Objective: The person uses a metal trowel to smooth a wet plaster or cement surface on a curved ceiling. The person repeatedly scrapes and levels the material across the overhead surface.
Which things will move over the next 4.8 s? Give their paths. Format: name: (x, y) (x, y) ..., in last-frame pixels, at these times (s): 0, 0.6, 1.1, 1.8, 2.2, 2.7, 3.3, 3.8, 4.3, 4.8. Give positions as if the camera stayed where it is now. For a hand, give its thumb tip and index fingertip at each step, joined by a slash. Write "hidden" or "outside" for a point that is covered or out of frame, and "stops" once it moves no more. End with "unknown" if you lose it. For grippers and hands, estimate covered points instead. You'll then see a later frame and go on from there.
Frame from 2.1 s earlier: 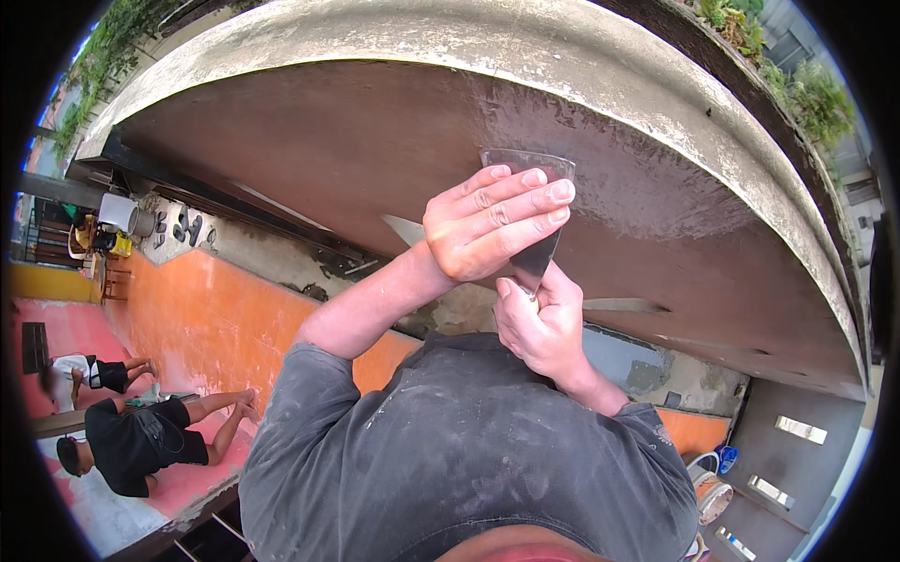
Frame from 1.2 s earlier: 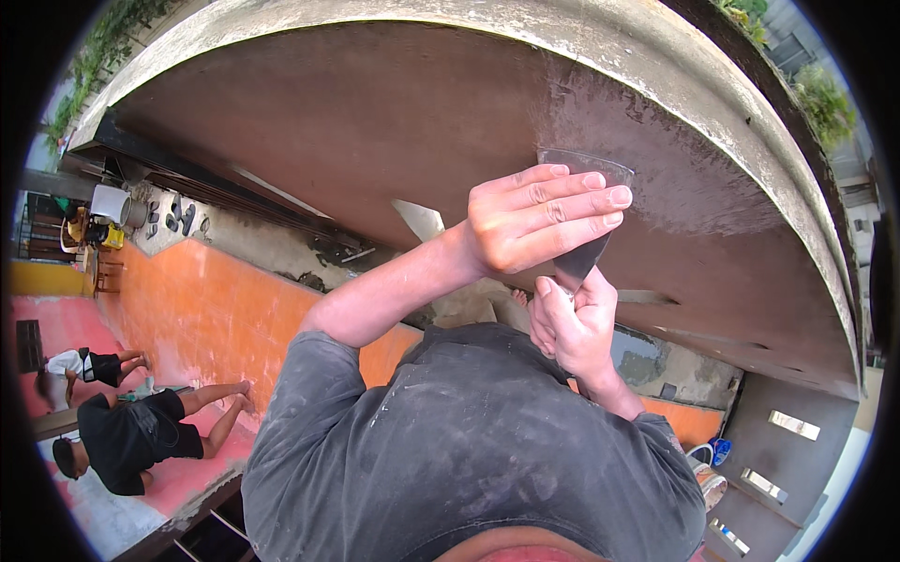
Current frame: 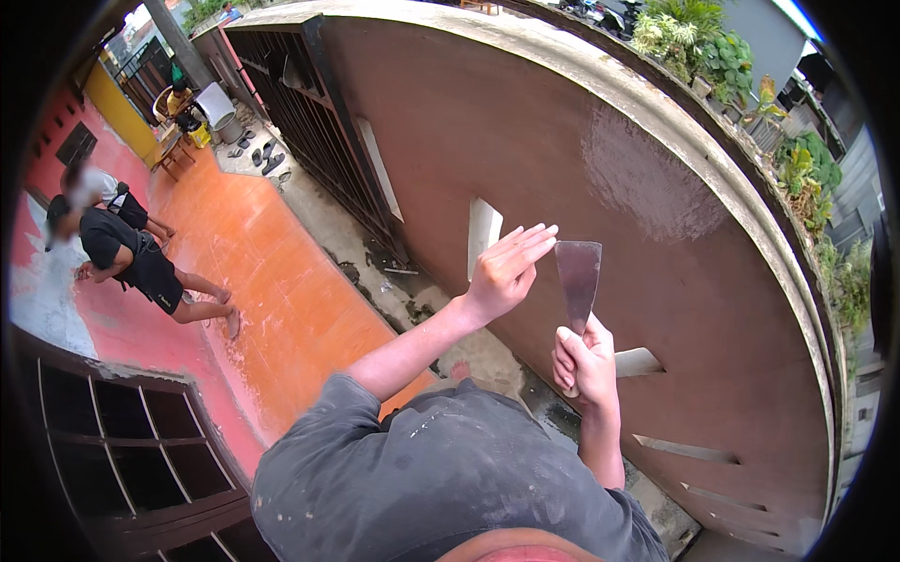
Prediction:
metal scraper with wooden handle: (578, 299) (550, 369) (486, 332) (530, 311) (603, 306) (627, 285) (623, 317) (629, 276) stops
left hand: (532, 257)/(552, 241) (520, 318)/(526, 319) (461, 277)/(470, 280) (483, 266)/(486, 274) (555, 348)/(569, 328) (597, 364)/(613, 347) (595, 375)/(606, 368) (626, 243)/(648, 280) (628, 220)/(640, 260) (627, 216)/(641, 256)
right hand: (561, 330)/(555, 311) (537, 404)/(528, 388) (472, 363)/(467, 344) (525, 333)/(513, 317) (606, 308)/(597, 309) (607, 288)/(655, 263) (609, 310)/(613, 298) (616, 284)/(607, 281) (603, 293)/(600, 288) (603, 290)/(599, 299)

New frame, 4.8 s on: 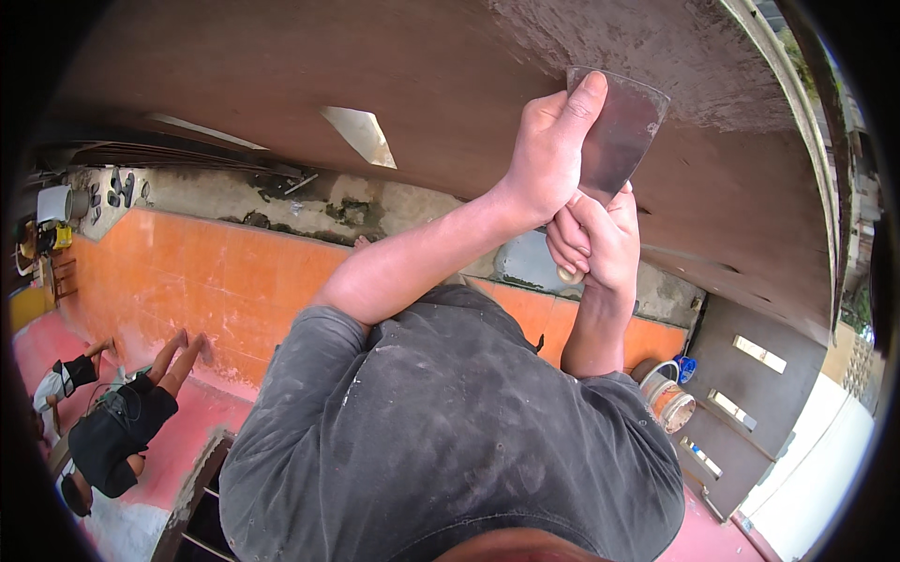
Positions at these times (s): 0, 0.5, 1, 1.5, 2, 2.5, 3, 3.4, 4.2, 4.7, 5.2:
metal scraper with wooden handle: (603, 162) (604, 159) (599, 157) (596, 154) (587, 154) (589, 153) (571, 139) (579, 123) (573, 137) (580, 145) (571, 134)
left hand: (584, 73)/(616, 127) (575, 65)/(615, 126) (573, 62)/(612, 120) (576, 58)/(607, 112) (565, 56)/(604, 122) (565, 49)/(600, 121) (548, 38)/(582, 110) (552, 17)/(592, 84) (542, 28)/(585, 100) (552, 33)/(589, 109) (535, 26)/(578, 105)
right hand: (569, 189)/(570, 208) (572, 187)/(567, 193) (568, 181)/(579, 218) (560, 177)/(575, 225) (557, 176)/(570, 219) (554, 177)/(571, 224) (541, 169)/(535, 177) (545, 148)/(564, 197) (540, 161)/(555, 207) (551, 165)/(565, 206) (541, 154)/(555, 191)

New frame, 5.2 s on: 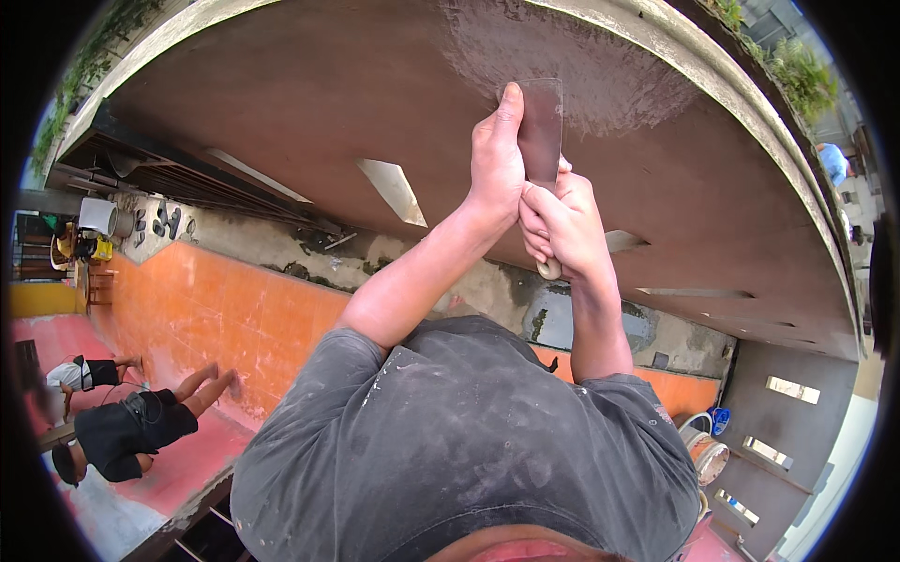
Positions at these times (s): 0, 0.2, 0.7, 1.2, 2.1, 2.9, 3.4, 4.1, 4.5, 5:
metal scraper with wooden handle: (540, 162) (544, 164) (537, 157) (537, 154) (437, 141) (439, 271) (366, 281) (530, 242) (555, 208) (497, 136)
left hand: (500, 82)/(545, 138) (503, 82)/(548, 131) (499, 75)/(543, 126) (496, 71)/(540, 123) (381, 78)/(435, 108) (394, 218)/(402, 206) (352, 279)/(365, 251) (516, 321)/(521, 302) (538, 284)/(539, 263) (531, 227)/(539, 189)
right hand: (521, 182)/(534, 209) (522, 187)/(533, 213) (517, 182)/(526, 205) (514, 179)/(530, 211) (430, 173)/(442, 194) (429, 292)/(433, 292) (359, 294)/(360, 303) (515, 255)/(507, 247) (539, 219)/(609, 185) (498, 154)/(486, 102)

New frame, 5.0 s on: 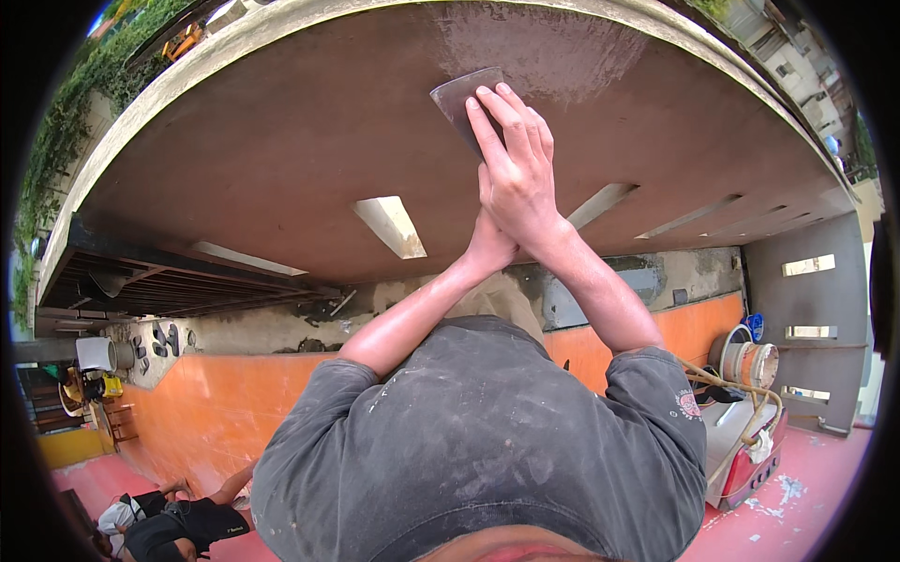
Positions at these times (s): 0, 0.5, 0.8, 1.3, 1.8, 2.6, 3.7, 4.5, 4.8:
metal scraper with wooden handle: (484, 138) (463, 132) (465, 139) (465, 138) (463, 132) (417, 214) (486, 216) (475, 193) (451, 133)
left hand: (539, 210)/(532, 174) (548, 214)/(551, 183) (540, 220)/(545, 189) (544, 229)/(554, 209) (542, 212)/(542, 177) (462, 269)/(447, 270) (498, 274)/(484, 257) (519, 260)/(511, 225) (510, 213)/(510, 173)
right hand: (495, 152)/(472, 107) (458, 142)/(440, 99) (467, 152)/(441, 110) (472, 148)/(440, 106) (469, 144)/(439, 102) (422, 178)/(421, 119) (465, 244)/(504, 168) (470, 224)/(470, 167) (463, 153)/(435, 102)

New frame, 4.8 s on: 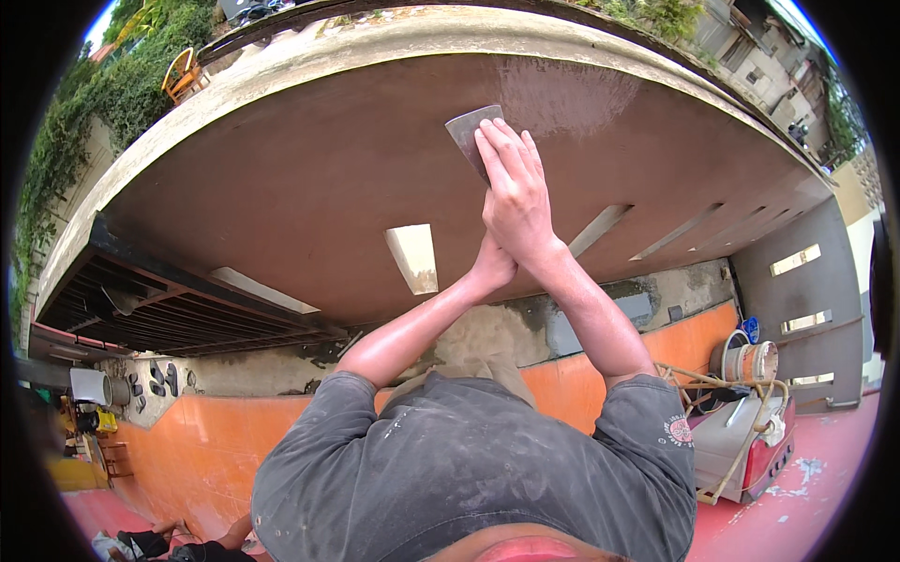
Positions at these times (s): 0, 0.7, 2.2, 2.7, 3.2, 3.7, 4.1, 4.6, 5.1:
metal scraper with wooden handle: (487, 163) (492, 164) (477, 154) (480, 134) (480, 126) (481, 121) (493, 108) (508, 110) (518, 118)
left hand: (535, 232)/(532, 199) (540, 239)/(538, 205) (522, 226)/(518, 195) (524, 220)/(520, 178) (525, 222)/(527, 188) (528, 206)/(529, 170) (535, 208)/(534, 170) (544, 200)/(549, 169) (552, 199)/(553, 176)
right hand: (502, 179)/(482, 134) (497, 173)/(482, 132) (484, 164)/(474, 122) (489, 144)/(475, 99) (488, 137)/(472, 92) (493, 131)/(476, 83) (506, 120)/(489, 68) (521, 123)/(507, 70) (530, 132)/(522, 83)

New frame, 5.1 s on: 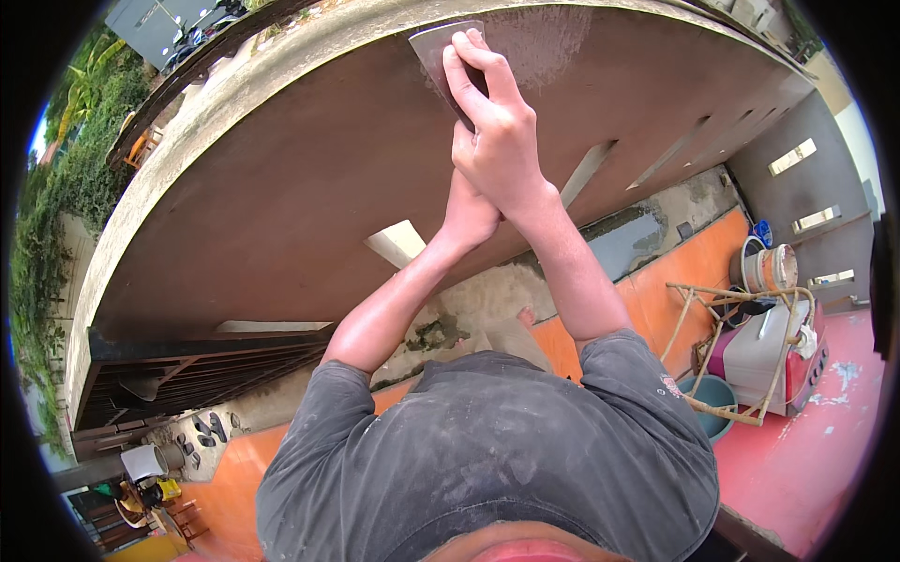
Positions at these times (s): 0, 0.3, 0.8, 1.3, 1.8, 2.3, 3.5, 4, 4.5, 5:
metal scraper with wooden handle: (458, 91) (508, 79) (549, 93) (518, 169) (495, 220) (570, 172) (521, 131) (501, 137) (521, 145) (512, 139)
left hand: (524, 167)/(518, 140) (551, 158)/(550, 142) (595, 155)/(575, 118) (575, 220)/(560, 196) (533, 271)/(527, 261) (497, 240)/(496, 223) (491, 113)/(537, 126) (460, 124)/(514, 131) (495, 167)/(494, 166) (563, 183)/(573, 162)
right hand: (475, 104)/(446, 53) (523, 92)/(505, 42) (569, 103)/(553, 66) (542, 183)/(516, 147) (484, 254)/(467, 220) (556, 188)/(524, 201) (545, 148)/(548, 155) (523, 162)/(557, 184) (545, 166)/(500, 167) (545, 168)/(525, 187)

